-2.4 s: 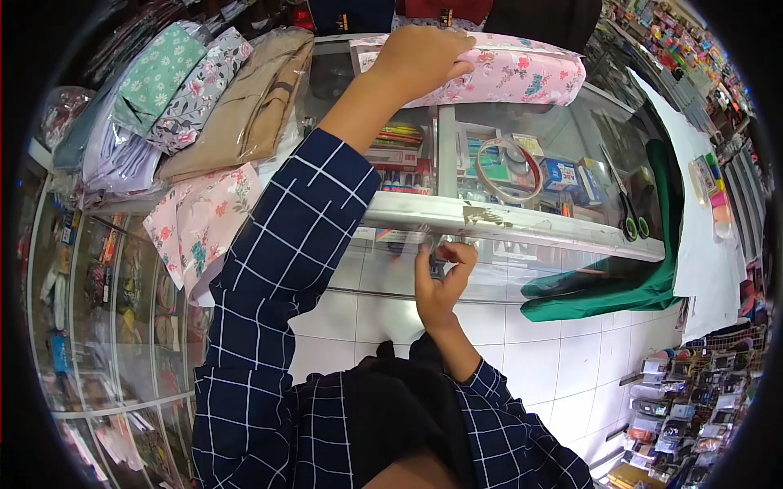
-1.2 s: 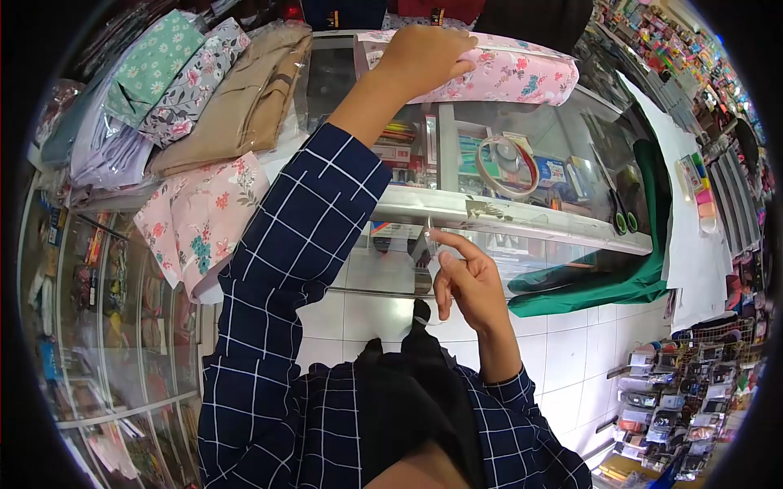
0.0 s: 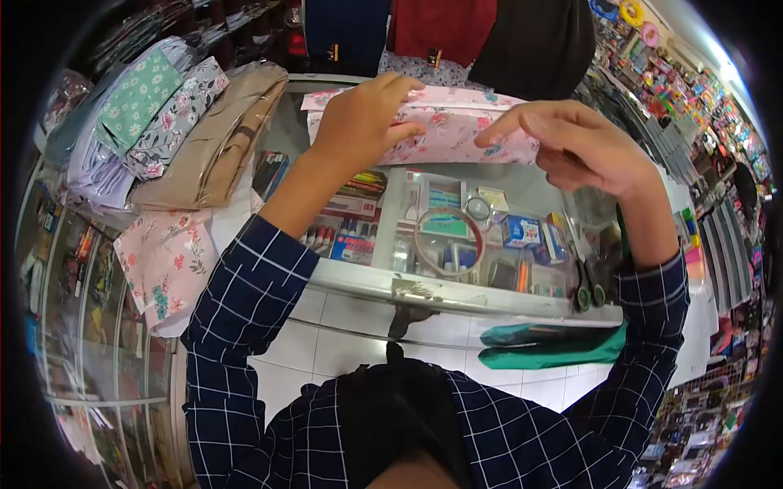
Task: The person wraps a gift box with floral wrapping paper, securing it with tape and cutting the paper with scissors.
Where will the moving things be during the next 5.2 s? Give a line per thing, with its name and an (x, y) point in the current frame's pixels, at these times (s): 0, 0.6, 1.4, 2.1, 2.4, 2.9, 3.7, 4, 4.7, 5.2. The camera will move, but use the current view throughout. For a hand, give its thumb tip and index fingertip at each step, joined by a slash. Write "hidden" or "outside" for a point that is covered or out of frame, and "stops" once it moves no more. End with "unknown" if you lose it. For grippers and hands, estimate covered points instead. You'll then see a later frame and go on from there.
box wrapped in pink floral paper: (433, 126) (431, 114) (423, 113) (423, 122) (422, 121) (423, 124) (423, 117) (430, 116) (432, 110) (434, 109)
strip of clear tape: hidden (430, 68) (399, 94) (403, 107) (402, 109) (402, 113) (433, 111) (448, 110) (457, 114) (455, 119)
left hand: (421, 131)/(419, 88) (418, 136)/(388, 47) (414, 139)/(387, 50) (415, 139)/(382, 104) (415, 139)/(381, 107) (411, 144)/(388, 104) (411, 142)/(388, 103) (412, 138)/(387, 108) (415, 138)/(391, 105) (417, 138)/(391, 103)
right hand: (519, 110)/(483, 148) (438, 29)/(421, 85) (409, 65)/(391, 110) (412, 66)/(412, 115) (416, 67)/(414, 115) (413, 66)/(417, 116) (471, 95)/(518, 112) (501, 102)/(512, 108) (530, 117)/(527, 116) (524, 123)/(521, 119)

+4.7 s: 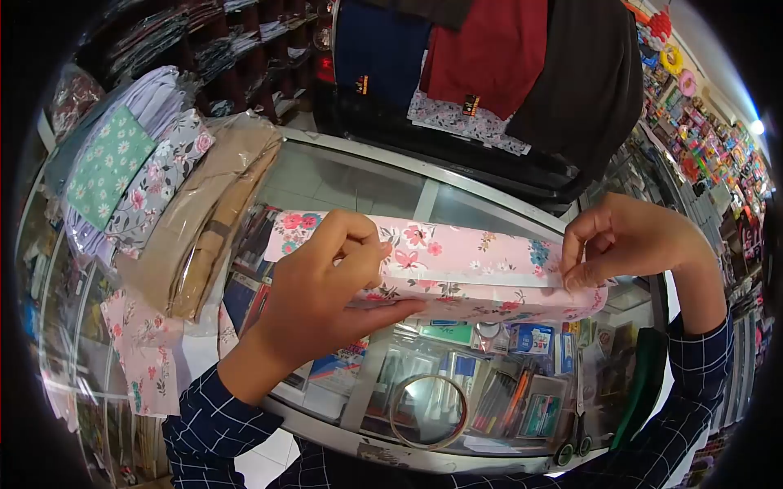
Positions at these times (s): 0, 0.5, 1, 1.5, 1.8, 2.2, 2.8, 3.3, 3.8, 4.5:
box wrapped in pink floral paper: (440, 269) (444, 267) (455, 267) (455, 268) (456, 272) (442, 252) (464, 274) (478, 276) (465, 274) (451, 277)
left hand: (411, 305)/(382, 258) (414, 305)/(381, 260) (414, 305)/(368, 283) (411, 304)/(370, 278) (414, 306)/(371, 283) (409, 306)/(379, 262) (414, 303)/(382, 264) (411, 301)/(385, 257) (416, 302)/(399, 266) (316, 321)/(298, 304)
right hand: (573, 287)/(570, 280) (563, 288)/(561, 269) (559, 293)/(564, 266) (554, 295)/(564, 273) (562, 300)/(585, 265) (425, 341)/(418, 271) (551, 329)/(560, 284) (570, 325)/(567, 291) (544, 319)/(547, 264) (520, 289)/(486, 279)

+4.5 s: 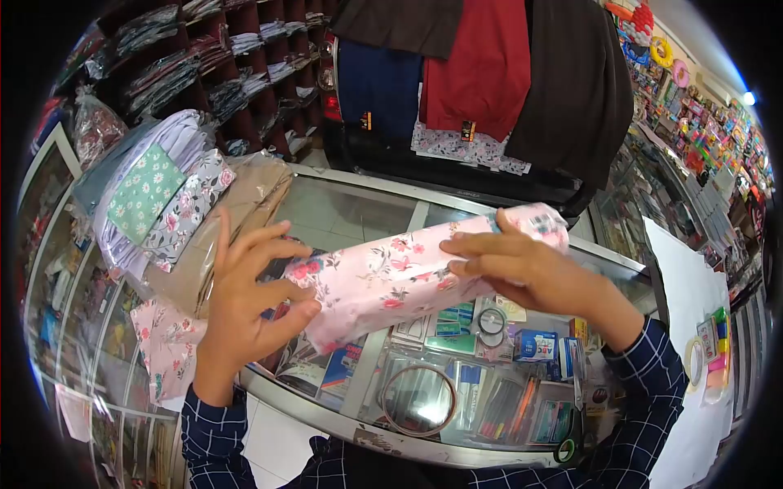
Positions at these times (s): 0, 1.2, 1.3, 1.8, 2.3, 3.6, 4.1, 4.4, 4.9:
box wrapped in pink floral paper: (422, 271) (388, 259) (388, 264) (384, 260) (384, 258) (377, 259) (381, 266) (380, 262) (382, 269)
left hand: (314, 307)/(301, 294) (393, 289)/(388, 252) (393, 291)/(395, 248) (422, 273)/(426, 251) (429, 268)/(423, 259) (362, 288)/(349, 251) (356, 282)/(346, 277) (356, 290)/(338, 291) (354, 301)/(338, 297)
right hand: (493, 284)/(456, 273) (409, 290)/(389, 243) (413, 293)/(411, 243) (420, 275)/(422, 253) (436, 285)/(452, 293) (374, 282)/(369, 249) stops

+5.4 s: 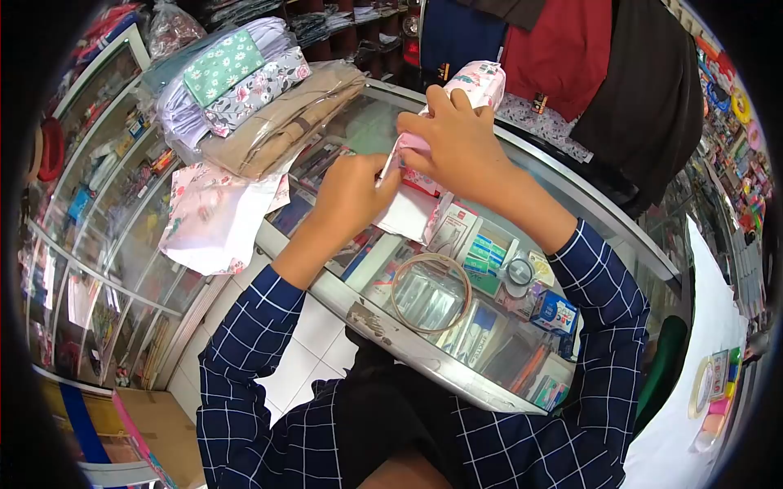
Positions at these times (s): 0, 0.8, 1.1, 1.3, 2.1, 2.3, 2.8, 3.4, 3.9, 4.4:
left hand: (401, 175)/(390, 175) (378, 210)/(361, 208) (398, 160)/(386, 157) (385, 198)/(374, 193) (396, 170)/(383, 170) (394, 175)/(380, 177) (368, 216)/(359, 207) (448, 158)/(466, 140) (463, 153)/(472, 148) (465, 150)/(469, 144)
right hand: (407, 157)/(406, 132) (407, 157)/(407, 129) (408, 161)/(405, 134) (402, 175)/(395, 146) (405, 163)/(401, 145) (405, 161)/(402, 142) (429, 182)/(404, 122) (456, 166)/(467, 162) (480, 214)/(499, 224) (468, 155)/(486, 169)

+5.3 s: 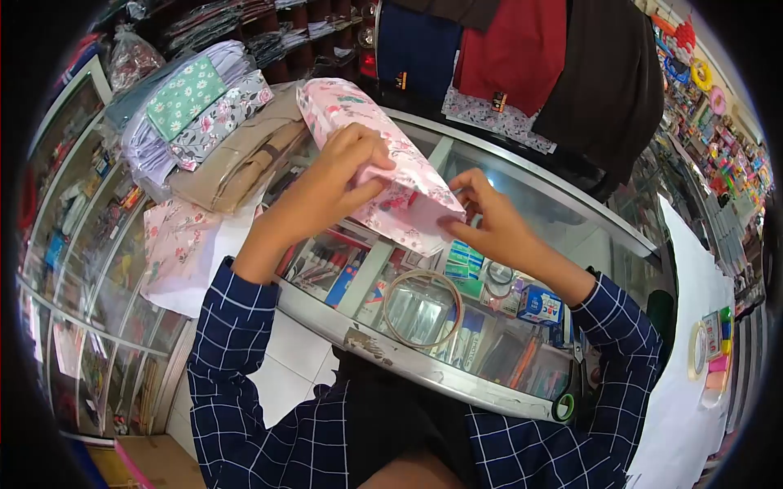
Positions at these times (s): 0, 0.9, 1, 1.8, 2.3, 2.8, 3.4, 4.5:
box wrapped in pink floral paper: (382, 161) (394, 151) (392, 149) (383, 144) (408, 148) (424, 143) (430, 144) (432, 145)
left hand: (377, 187)/(385, 169) (363, 203)/(381, 153) (382, 205)/(393, 167) (387, 189)/(386, 146) (407, 173)/(446, 152) (425, 210)/(428, 177) (415, 194)/(436, 177) (418, 196)/(439, 182)
right hand: (445, 229)/(452, 189) (422, 179)/(407, 145) (417, 188)/(399, 149) (408, 206)/(408, 138) (457, 201)/(458, 165) (465, 199)/(461, 187) (472, 210)/(464, 192) (477, 190)/(463, 175)

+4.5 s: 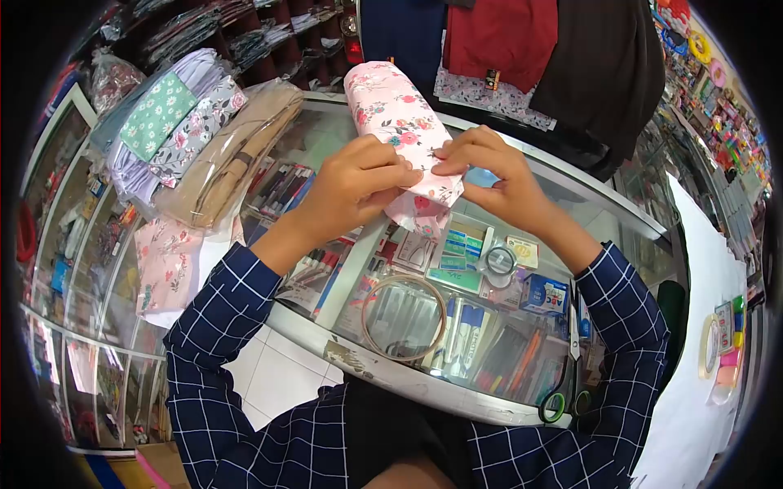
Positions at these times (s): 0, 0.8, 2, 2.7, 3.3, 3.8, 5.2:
box wrapped in pink floral paper: (404, 137) (401, 127) (414, 129) (430, 121) (440, 132) stops
left hand: (393, 194)/(414, 177) (416, 189)/(423, 176) (419, 187)/(396, 113) (419, 161)/(402, 115) (401, 164)/(404, 144) (403, 150)/(398, 144) (397, 146)/(395, 142)
right hand: (459, 183)/(441, 167) (444, 208)/(436, 185) (467, 182)/(457, 160) (424, 145)/(412, 100) (415, 149)/(410, 121) (411, 153)/(403, 124) (411, 152)/(404, 125)

